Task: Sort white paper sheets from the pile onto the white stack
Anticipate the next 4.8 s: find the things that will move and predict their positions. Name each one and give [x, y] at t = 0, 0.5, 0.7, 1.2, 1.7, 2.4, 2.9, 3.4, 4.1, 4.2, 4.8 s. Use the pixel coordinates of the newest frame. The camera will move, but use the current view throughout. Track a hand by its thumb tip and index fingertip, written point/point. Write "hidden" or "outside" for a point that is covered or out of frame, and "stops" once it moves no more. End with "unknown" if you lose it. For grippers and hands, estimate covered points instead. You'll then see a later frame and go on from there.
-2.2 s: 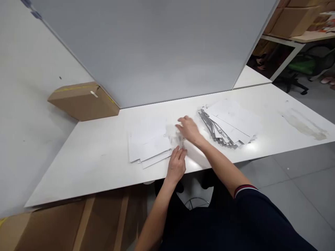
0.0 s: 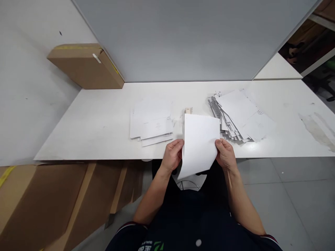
white paper sheets: [200, 144] [189, 150] [194, 152] [196, 144] [197, 130] [199, 129] [212, 123] [207, 132] [202, 139] [206, 136] [203, 151]
left hand: [185, 141]/[186, 144] [152, 136]/[153, 137] [177, 137]/[177, 141] [180, 135]/[179, 136] [177, 130]/[175, 127] [179, 131]/[179, 128] [184, 137]/[180, 131] [177, 136]/[178, 134] [180, 137]/[179, 138] [180, 134]/[177, 130] [191, 144]/[191, 148]
right hand: [216, 139]/[216, 146] [227, 138]/[228, 139] [215, 141]/[215, 141] [212, 141]/[209, 140] [209, 132]/[207, 129] [209, 133]/[207, 126] [218, 130]/[218, 125] [227, 141]/[227, 135] [214, 145]/[214, 148] [214, 146]/[213, 143] [223, 157]/[217, 153]

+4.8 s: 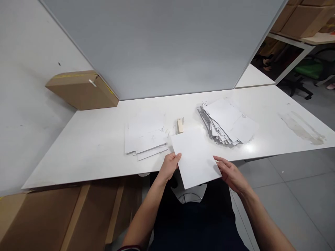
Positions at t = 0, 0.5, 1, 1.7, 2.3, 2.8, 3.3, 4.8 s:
white paper sheets: [195, 158] [199, 155] [198, 153] [199, 150] [198, 150] [200, 149] [165, 138] [148, 132]
left hand: [185, 153]/[186, 156] [186, 154]/[183, 148] [184, 152]/[182, 143] [182, 149]/[180, 140] [175, 139]/[183, 129] [175, 141]/[182, 130] [169, 146]/[172, 146] [183, 155]/[177, 139]
right hand: [216, 162]/[211, 159] [207, 152]/[209, 153] [207, 149]/[208, 150] [207, 147]/[207, 148] [206, 147]/[207, 148] [208, 146]/[209, 147] [178, 130]/[178, 132] [209, 147]/[206, 150]

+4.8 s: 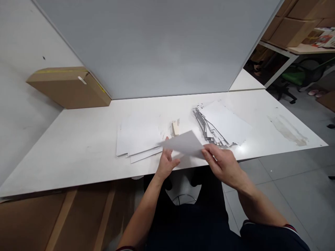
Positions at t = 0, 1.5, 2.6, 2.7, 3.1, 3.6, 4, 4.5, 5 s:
white paper sheets with faint print: [184, 144] [183, 154] [182, 139] [181, 138] [182, 135] [186, 147] [187, 146] [195, 157] [196, 165]
left hand: [178, 158]/[172, 141] [169, 147]/[176, 146] [165, 147]/[167, 148] [165, 146]/[167, 151] [164, 144]/[167, 141] [165, 151]/[159, 137] [170, 151]/[172, 152] [181, 158]/[183, 157] [186, 158]/[186, 162]
right hand: [205, 151]/[202, 154] [194, 130]/[193, 133] [193, 141]/[192, 139] [192, 141]/[191, 139] [200, 140]/[207, 125] [201, 144]/[199, 145] [201, 149]/[199, 149] [204, 168]/[202, 162] [207, 158]/[204, 149]

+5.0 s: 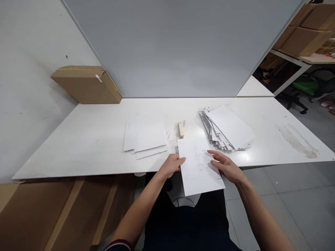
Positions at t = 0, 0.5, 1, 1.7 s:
white paper sheets with faint print: [199, 166] [199, 159] [198, 155] [197, 155]
left hand: [190, 158]/[189, 162] [184, 155]/[181, 148] [181, 151]/[179, 144] [180, 151]/[178, 143]
right hand: [211, 160]/[208, 151] [204, 153]/[200, 147] [202, 149]/[200, 144] [202, 150]/[200, 144]

